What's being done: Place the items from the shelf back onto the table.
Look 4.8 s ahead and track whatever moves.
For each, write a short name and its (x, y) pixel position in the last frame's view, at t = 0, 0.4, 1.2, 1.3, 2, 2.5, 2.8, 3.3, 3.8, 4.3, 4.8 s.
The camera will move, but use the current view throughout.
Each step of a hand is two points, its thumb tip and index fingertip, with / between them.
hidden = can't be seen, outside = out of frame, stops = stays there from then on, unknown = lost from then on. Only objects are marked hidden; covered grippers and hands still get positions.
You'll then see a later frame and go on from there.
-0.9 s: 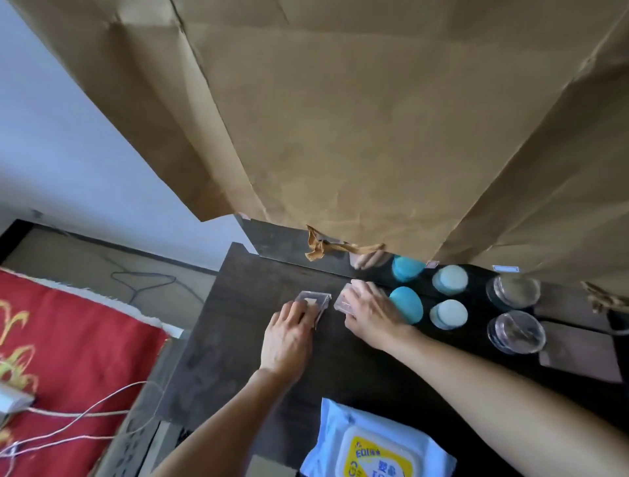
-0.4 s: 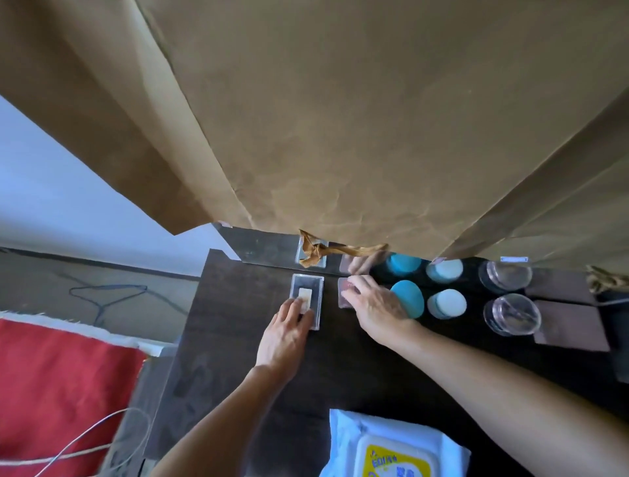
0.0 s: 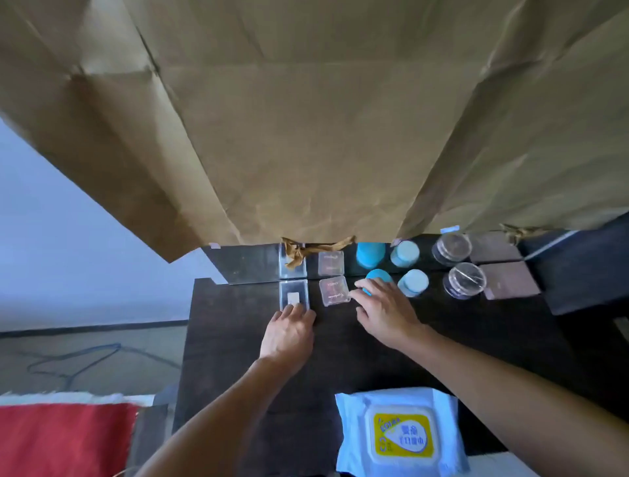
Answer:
foundation bottle with black cap: hidden hidden outside outside outside outside outside outside (289, 443) (224, 331) (223, 297)
small round pink pot: hidden hidden outside outside outside outside outside (620, 288) (411, 296) (275, 302) (255, 299)
left hand: (304, 342)/(307, 333) (427, 337)/(423, 334) outside outside outside outside outside outside (303, 462)/(302, 476) (230, 327)/(225, 339) (225, 298)/(223, 293)
right hand: (365, 313)/(357, 301) (528, 364)/(527, 341) outside outside outside outside outside (583, 408)/(560, 384) (372, 369)/(358, 354) (274, 305)/(268, 294) (256, 305)/(252, 293)

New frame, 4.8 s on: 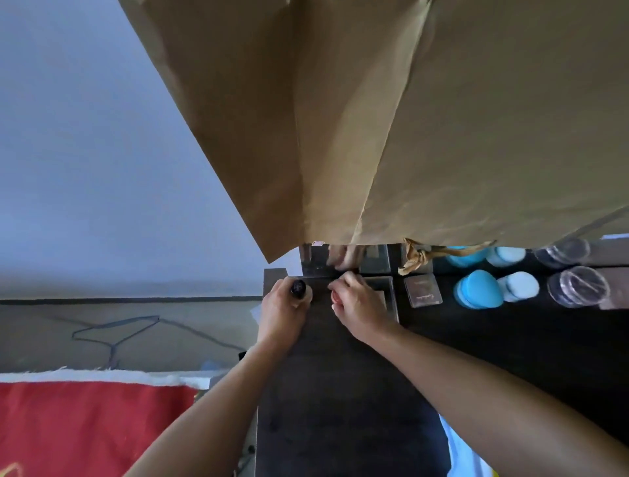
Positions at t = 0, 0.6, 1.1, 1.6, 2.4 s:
blue wet wipes pack: (464, 456) (464, 456) (502, 460) outside outside
left hand: (307, 297)/(304, 292) (363, 362)/(353, 357) (482, 457)/(464, 462) outside outside
right hand: (337, 305)/(332, 290) (454, 352)/(461, 332) (534, 466)/(536, 430) outside outside

